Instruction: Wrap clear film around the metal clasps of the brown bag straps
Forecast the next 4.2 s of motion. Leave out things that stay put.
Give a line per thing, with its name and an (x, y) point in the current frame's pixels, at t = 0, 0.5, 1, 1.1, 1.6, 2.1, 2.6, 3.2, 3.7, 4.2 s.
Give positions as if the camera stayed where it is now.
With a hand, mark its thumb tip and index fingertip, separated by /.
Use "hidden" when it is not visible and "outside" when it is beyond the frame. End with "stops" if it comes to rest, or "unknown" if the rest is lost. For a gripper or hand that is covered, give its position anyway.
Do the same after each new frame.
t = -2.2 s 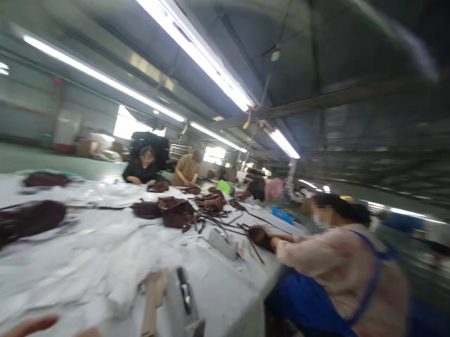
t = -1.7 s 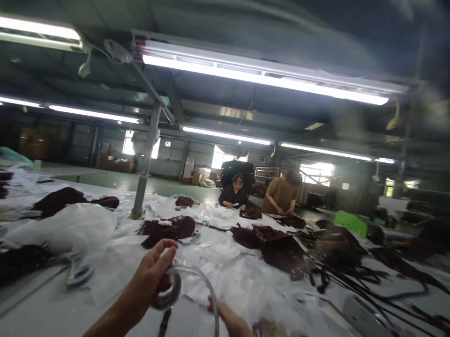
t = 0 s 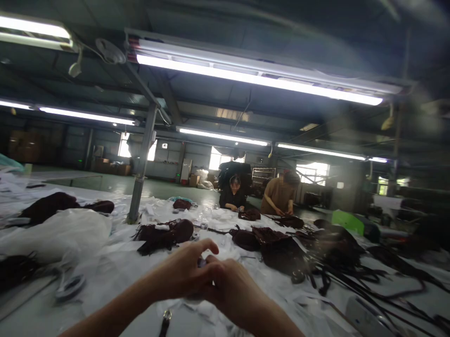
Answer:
roll of clear film: (200, 279) (197, 271) (197, 283) (192, 292) (197, 306) (200, 305) (199, 316) outside outside outside
left hand: (219, 251)/(212, 247) (213, 253)/(208, 248) (207, 255)/(204, 255) (213, 265)/(208, 261) (212, 273)/(208, 271) (208, 270)/(205, 276) (201, 273)/(193, 284) (202, 321)/outside (199, 315)/outside outside
right hand: (203, 279)/(208, 280) (203, 275)/(201, 276) (201, 282)/(201, 282) (200, 286)/(201, 286) (205, 300)/(203, 301) (205, 304)/(200, 307) (206, 305)/(200, 321) outside outside outside

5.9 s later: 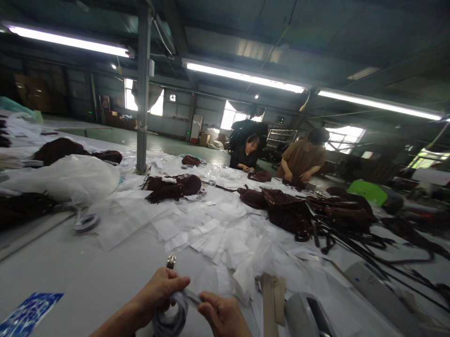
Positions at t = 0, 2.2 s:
roll of clear film: (169, 314) (184, 320)
left hand: (192, 274)/(178, 287) (185, 298)/(181, 316)
right hand: (200, 301)/(202, 318) (218, 315)/(218, 301)

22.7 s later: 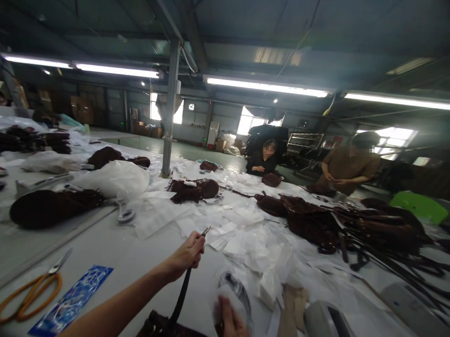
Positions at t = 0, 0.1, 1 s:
brown bag strap with metal buckle: (202, 237) (212, 244) (211, 267)
left hand: (208, 237)/(204, 246) (210, 241)/(208, 254) (218, 269)/(217, 280)

